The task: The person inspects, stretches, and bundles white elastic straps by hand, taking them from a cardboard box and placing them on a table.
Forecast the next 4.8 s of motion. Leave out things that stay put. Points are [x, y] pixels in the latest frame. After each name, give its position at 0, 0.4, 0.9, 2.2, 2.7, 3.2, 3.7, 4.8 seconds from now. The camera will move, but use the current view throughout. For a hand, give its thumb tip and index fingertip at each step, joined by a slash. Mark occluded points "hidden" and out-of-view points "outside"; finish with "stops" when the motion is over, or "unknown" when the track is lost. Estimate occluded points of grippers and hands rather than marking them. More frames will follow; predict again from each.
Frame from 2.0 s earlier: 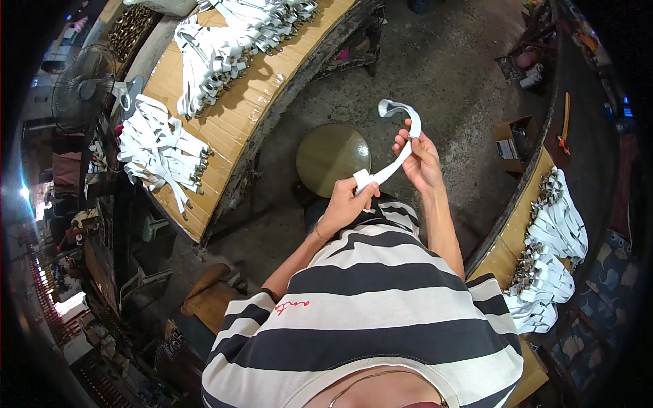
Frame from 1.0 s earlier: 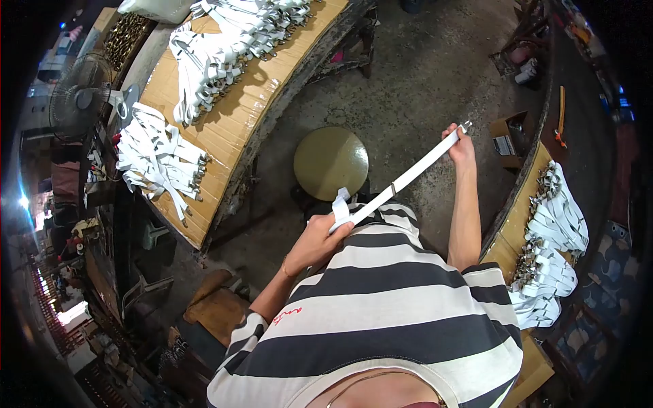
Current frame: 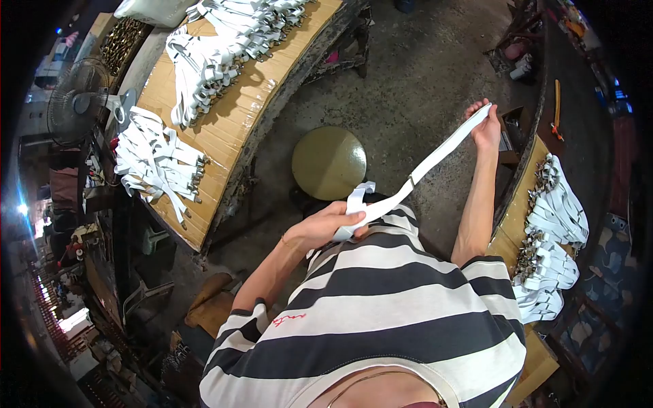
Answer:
white elastic suspenders with metal clips: [390, 203] [392, 193] [378, 260] [366, 254] [300, 235] [316, 221] [313, 216] [264, 212]
left hand: [366, 216]/[373, 220] [375, 207]/[378, 219] [332, 284]/[323, 278] [316, 267]/[304, 264] [279, 239]/[287, 250] [293, 223]/[299, 232] [270, 229]/[271, 240] [253, 227]/[260, 236]
right hand: [495, 106]/[483, 100] [495, 122]/[487, 117] [556, 127]/[559, 127] [511, 127]/[508, 124] [363, 155]/[359, 160] [381, 127]/[376, 129] [418, 128]/[410, 128] [358, 158]/[362, 165]

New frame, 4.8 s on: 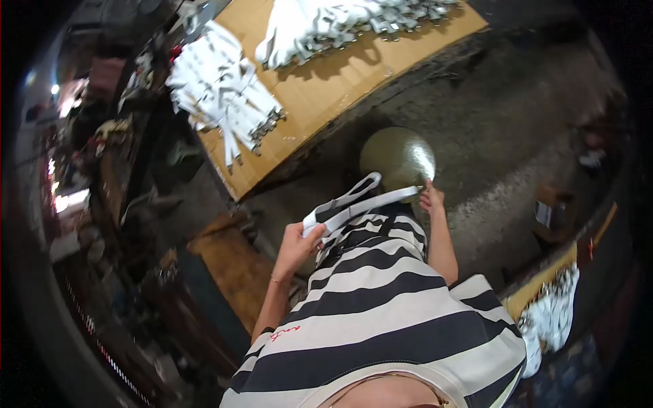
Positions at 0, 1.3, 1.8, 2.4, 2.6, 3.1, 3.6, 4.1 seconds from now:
white elastic suspenders with metal clips: [339, 215] [355, 219] [352, 227] [367, 206] [355, 183] [227, 46] outside outside
round olive-green stool: [398, 162] [444, 142] [477, 175] [483, 178] stops
left hand: [323, 227]/[325, 236] [337, 247]/[342, 253] [351, 247]/[350, 251] [358, 235]/[342, 199] [335, 210]/[343, 186] [265, 104]/[257, 73] [286, 61]/[288, 56] [306, 17]/[311, 3]
right hand: [429, 179]/[429, 186] [468, 156]/[469, 158] [495, 186]/[495, 187] [428, 143]/[419, 130] [359, 189]/[332, 176] [219, 22]/[203, 21] unknown

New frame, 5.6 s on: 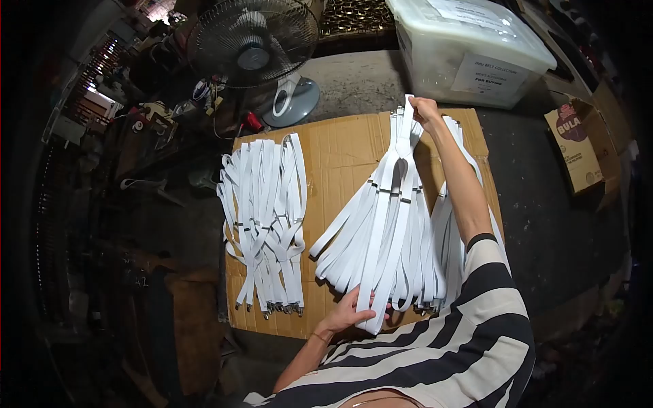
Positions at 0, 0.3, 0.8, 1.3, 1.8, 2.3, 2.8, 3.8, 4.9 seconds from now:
white elastic suspenders with metal clips: [392, 204] [392, 204] [392, 202] [387, 206] [388, 216] [387, 218] [386, 219] [387, 220] [390, 225]
left hand: [377, 315]/[379, 291] [377, 306]/[380, 284] [376, 292]/[376, 275] [374, 279]/[372, 263] [375, 278]/[371, 269] [357, 280]/[347, 261] [345, 286]/[339, 264] [341, 289]/[333, 271] [355, 295]/[351, 288]
right hand: [407, 96]/[408, 102] [400, 109]/[401, 112] [412, 111]/[415, 119] [397, 242]/[402, 258] [384, 287]/[380, 291] [384, 298]/[382, 303] [384, 304]/[379, 313] [389, 306]/[377, 316] [382, 317]/[382, 313]

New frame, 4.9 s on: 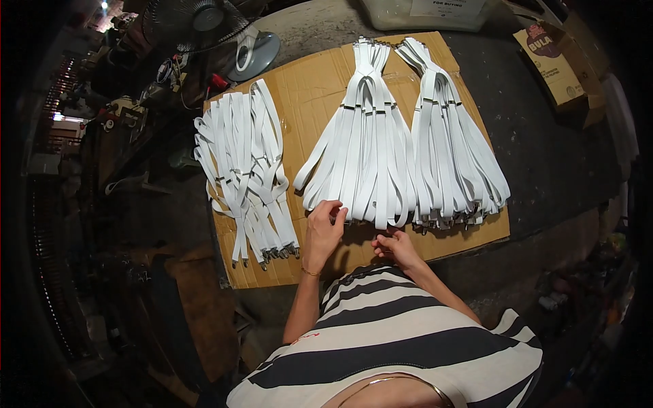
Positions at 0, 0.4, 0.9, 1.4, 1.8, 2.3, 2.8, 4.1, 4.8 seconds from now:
white elastic suspenders with metal clips: hidden hidden hidden hidden hidden hidden hidden [241, 240] [252, 251]
left hand: [344, 210]/[339, 205] [372, 228]/[365, 215] [392, 235]/[370, 205] [389, 232]/[371, 210] [387, 264]/[378, 232] outside [334, 265]/[324, 281] [246, 258]/[250, 266] [243, 269]/[253, 270]
right hand: [379, 236]/[379, 234] [379, 239]/[379, 236] [390, 231]/[389, 224] [393, 227]/[391, 224] [384, 246]/[384, 246] [377, 254]/[377, 253] [367, 266]/[367, 267] [255, 221]/[253, 226] [251, 177]/[247, 183]

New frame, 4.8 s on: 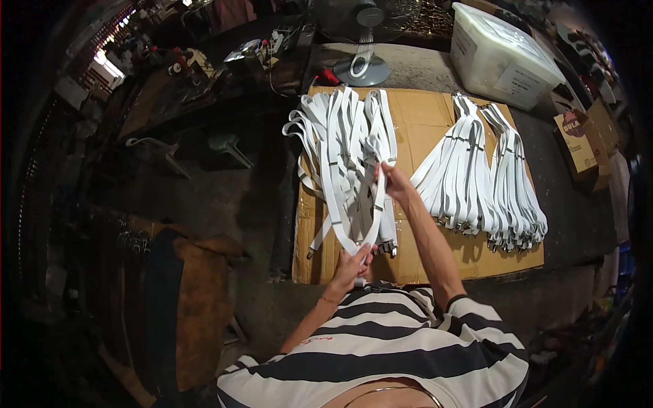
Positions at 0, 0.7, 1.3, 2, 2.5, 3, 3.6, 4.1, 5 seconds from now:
white elastic suspenders with metal clips: [369, 233] [375, 253] [412, 307] [442, 378] [421, 407] [416, 404] [441, 359] [433, 362] [421, 393]
left hand: [367, 245]/[374, 250] [362, 277]/[369, 280] [394, 321]/[389, 324] [454, 397]/[445, 396] outside outside [453, 384]/[439, 379] [434, 383]/[418, 378] outside
right hand: [383, 161]/[376, 165] [468, 110]/[457, 114] [554, 239]/[552, 234] [536, 356]/[535, 356] unknown

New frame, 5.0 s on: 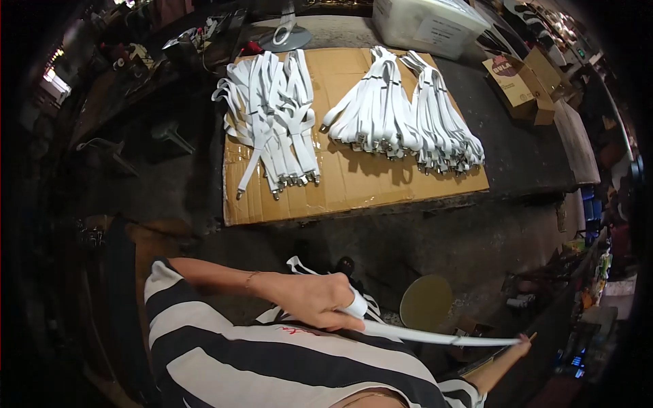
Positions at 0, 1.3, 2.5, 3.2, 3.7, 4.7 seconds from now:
white elastic suspenders with metal clips: [383, 329] [397, 271] [390, 282] [404, 288] [412, 311] [436, 365]
left hand: [362, 328]/[341, 324] [386, 282]/[384, 275] [378, 288]/[364, 283] [395, 291]/[380, 290] [410, 323]/[388, 319] [449, 367]/[436, 355]
right hand: [526, 334]/[523, 332] [433, 248]/[429, 245] [483, 274]/[480, 271] [491, 284]/[490, 279] [523, 297]/[523, 298] [576, 310]/[576, 310]

